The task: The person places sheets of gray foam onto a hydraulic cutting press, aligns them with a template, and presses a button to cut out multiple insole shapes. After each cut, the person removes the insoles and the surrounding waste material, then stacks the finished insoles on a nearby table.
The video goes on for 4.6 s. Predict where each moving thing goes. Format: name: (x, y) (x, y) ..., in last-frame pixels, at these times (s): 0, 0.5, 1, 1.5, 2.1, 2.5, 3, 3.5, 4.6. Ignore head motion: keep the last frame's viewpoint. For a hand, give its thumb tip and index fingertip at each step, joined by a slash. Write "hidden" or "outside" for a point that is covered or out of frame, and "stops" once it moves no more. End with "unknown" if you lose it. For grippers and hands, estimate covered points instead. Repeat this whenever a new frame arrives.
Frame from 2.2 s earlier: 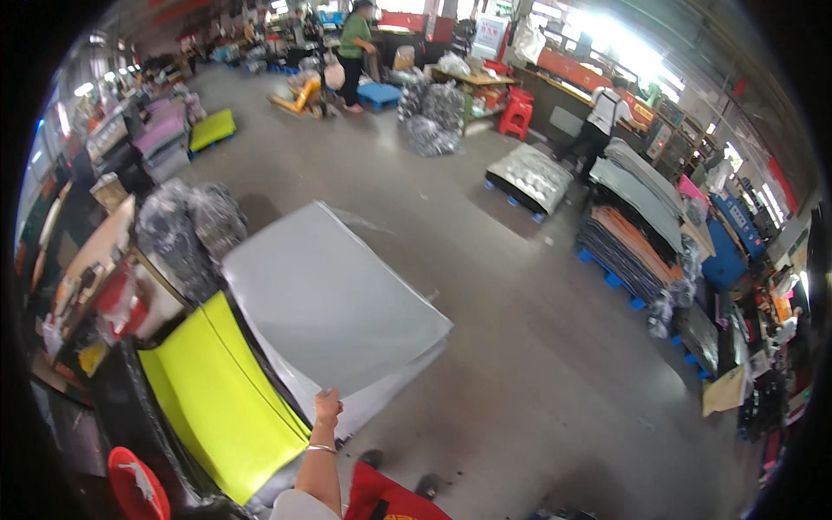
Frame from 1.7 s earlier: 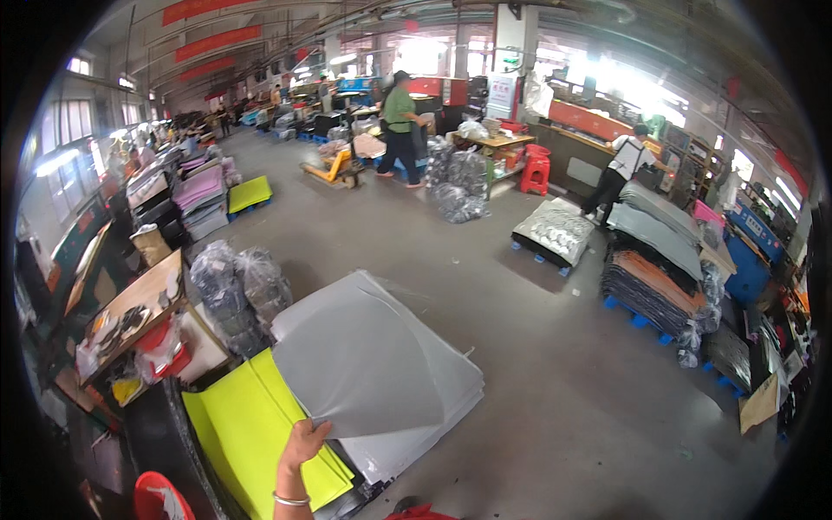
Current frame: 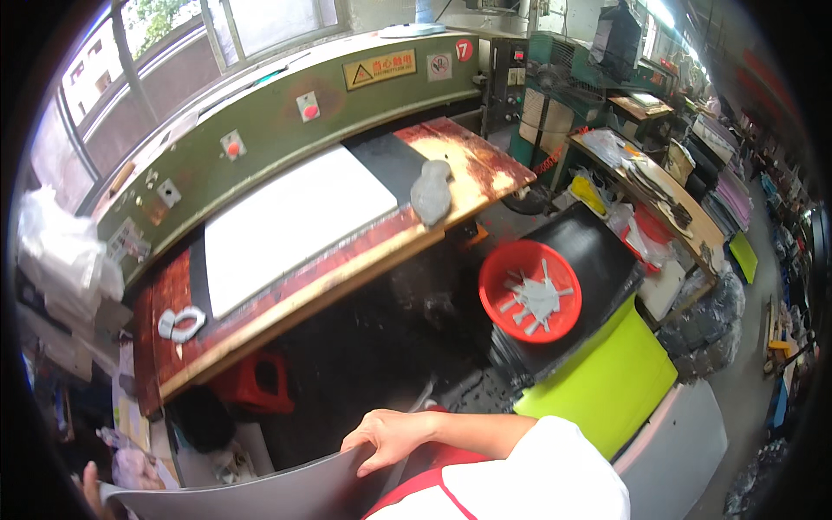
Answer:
gray foam sheet: (254, 498) (290, 225) (292, 260) (298, 257) (285, 237) (286, 229) (218, 252) stops
few gray foam cutouts: (182, 324) (182, 324) (182, 324) (182, 324) (182, 324) (183, 329) (119, 354) (122, 463) outside
right hand: (365, 465)/(363, 459) (406, 262)/(408, 261) (433, 199)/(436, 188) (416, 199)/(427, 200) (394, 189)/(402, 177) (344, 191)/(345, 183) (144, 340)/(145, 339) (131, 453)/(139, 453) (170, 513)/(168, 512)

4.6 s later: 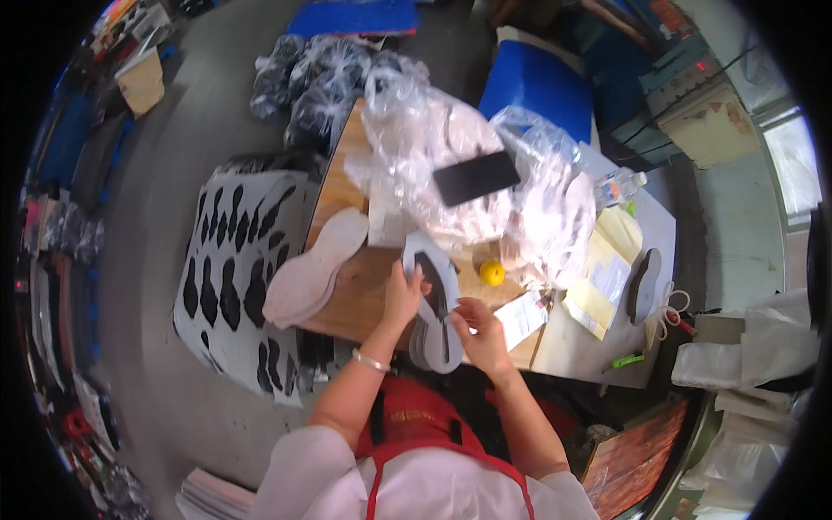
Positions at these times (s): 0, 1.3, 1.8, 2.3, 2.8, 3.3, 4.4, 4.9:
thick stack of gray foam cutouts: (435, 338) (534, 375) (602, 464) outside outside (558, 508) (555, 501) (550, 495)
left hand: (420, 269)/(416, 268) (516, 420)/(492, 348) (591, 492)/(630, 426) (579, 502)/(617, 467) (537, 518)/outside (534, 519)/outside (546, 504)/(556, 509) (534, 506)/(552, 505)
right hand: (456, 319)/(459, 304) (486, 465)/(528, 355) outside/(556, 439) unknown

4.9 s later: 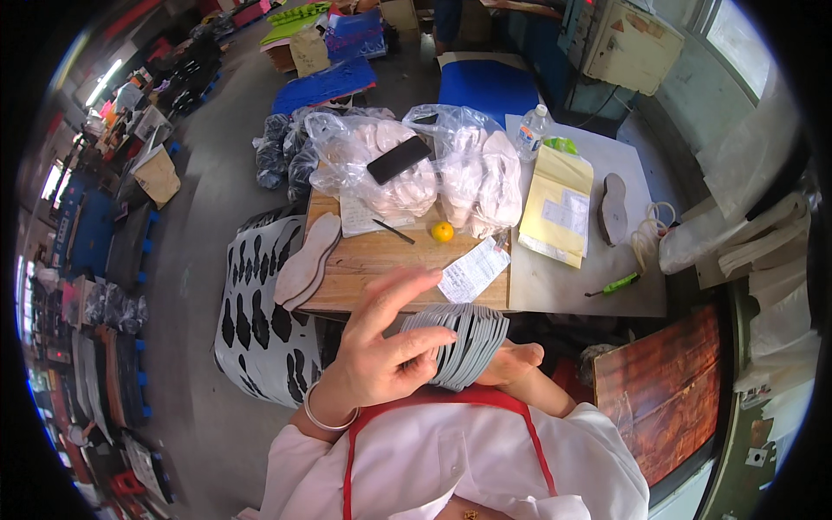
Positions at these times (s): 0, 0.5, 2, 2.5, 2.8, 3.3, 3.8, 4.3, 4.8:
thick stack of gray foam cutouts: (458, 344) (455, 348) (443, 349) (438, 345) (438, 339) (438, 338) (431, 331) (423, 325) (442, 301)
left hand: (427, 343)/(439, 334) (443, 348)/(435, 335) (434, 361)/(456, 343) (443, 357)/(442, 340) (433, 358)/(459, 338) (440, 352)/(455, 323) (425, 355)/(449, 336) (421, 357)/(382, 298) (432, 343)/(401, 290)
right hand: (544, 351)/(418, 325) (536, 356)/(412, 332) (520, 372)/(411, 347) (510, 358)/(407, 335) (507, 360)/(404, 336) (504, 365)/(407, 335) (475, 374)/(407, 343) (489, 352)/(413, 290) (416, 334)/(399, 245)

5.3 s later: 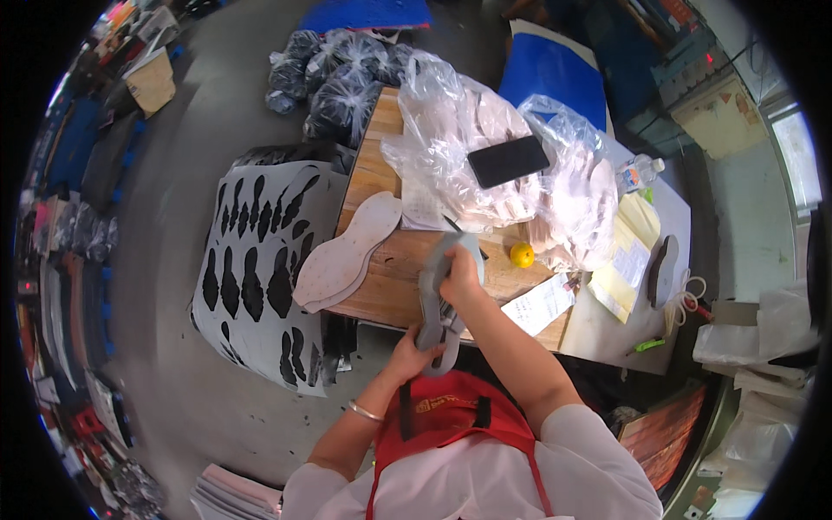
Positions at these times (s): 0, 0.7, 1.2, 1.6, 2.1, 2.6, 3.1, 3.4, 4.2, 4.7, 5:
thick stack of gray foam cutouts: (446, 299) (418, 282) hidden hidden hidden hidden hidden hidden hidden hidden hidden
left hand: (442, 348)/(426, 325) (400, 305)/(393, 297) (565, 406)/(572, 398) outside outside/(609, 518) (612, 513)/(613, 505) (607, 501)/(605, 493) (612, 496)/(610, 487) (608, 497)/(604, 487) (616, 497)/(618, 487) (602, 516)/(594, 517)
right hand: (446, 248)/(439, 249) (484, 351)/(489, 339) (493, 470)/(507, 458) outside outside outside outside outside outside outside outside

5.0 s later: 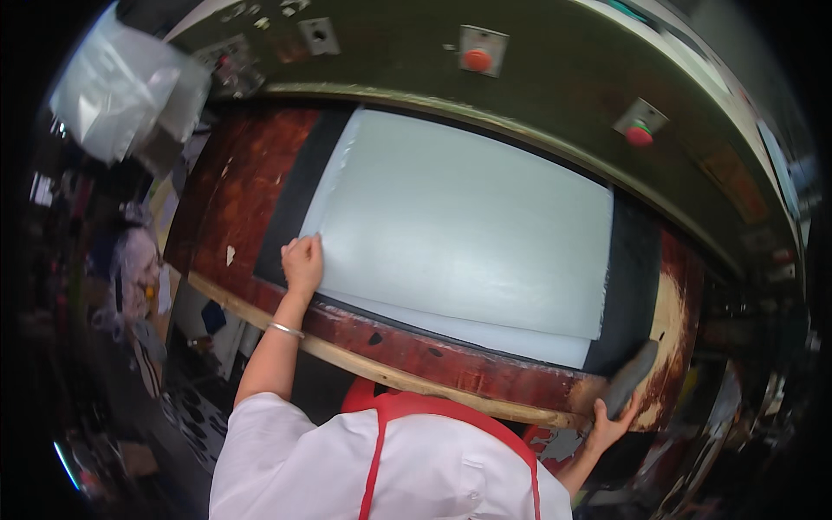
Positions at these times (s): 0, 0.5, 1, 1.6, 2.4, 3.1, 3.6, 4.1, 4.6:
gray foam sheet: (462, 227) (474, 222) (483, 228) stops
gray sole-shaped cutting die: (629, 377) (406, 219) (359, 181) (404, 119) (404, 119) (374, 163) (426, 170) (453, 132) (453, 132)
red-brown sliding press table with cutting mat: (442, 266) (442, 266) (442, 266) (443, 234) (436, 204) (381, 214) (398, 202) (437, 161) (404, 165)
left hand: (317, 237)/(311, 253) (333, 248)/(325, 264) (338, 234)/(331, 247) (362, 178)/(355, 186) (361, 181)/(352, 191) (335, 225)/(323, 234) (335, 201)/(325, 210) (356, 164)/(352, 171) (374, 164)/(369, 168)
right hand: (598, 402)/(633, 389) (404, 298)/(449, 234) (359, 244)/(385, 194) (630, 140)/(623, 151) (496, 242)/(495, 242) (369, 234)/(412, 172) (414, 233)/(455, 180) (637, 128)/(687, 166) (520, 229)/(529, 230)

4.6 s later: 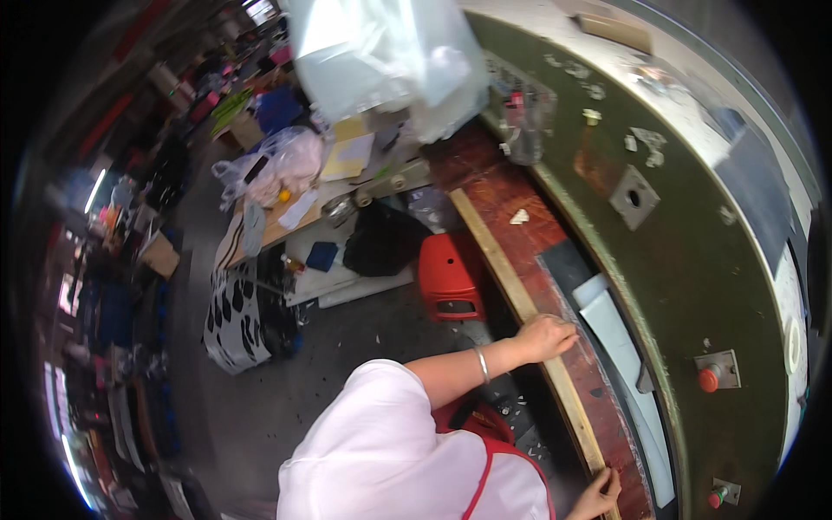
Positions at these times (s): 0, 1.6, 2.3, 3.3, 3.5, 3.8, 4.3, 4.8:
gray foam sheet: (627, 377) (627, 377) (627, 377) (627, 377) (599, 414) (619, 397) (635, 383) (635, 383)
gray sole-shaped cutting die: (645, 380) (645, 380) (645, 380) (645, 463) (650, 456) (668, 438) stops
red-brown sliding press table with cutting mat: (591, 357) (600, 397) (622, 400) (580, 435) (593, 433) (615, 419) (613, 405) (635, 406)
left hand: (574, 338)/(567, 335) (533, 339)/(522, 341) (560, 317)/(550, 317) (496, 330)/(486, 319) (512, 323)/(502, 311) (544, 299)/(539, 284) (563, 305)/(565, 296) (568, 299)/(568, 296)
right hand: (608, 469)/(612, 471) (736, 448)/(738, 483) (603, 460)/(605, 459) (587, 486)/(634, 486) (597, 477)/(644, 478) (633, 450)/(678, 453) (732, 443)/(738, 481) (631, 454)/(642, 454)

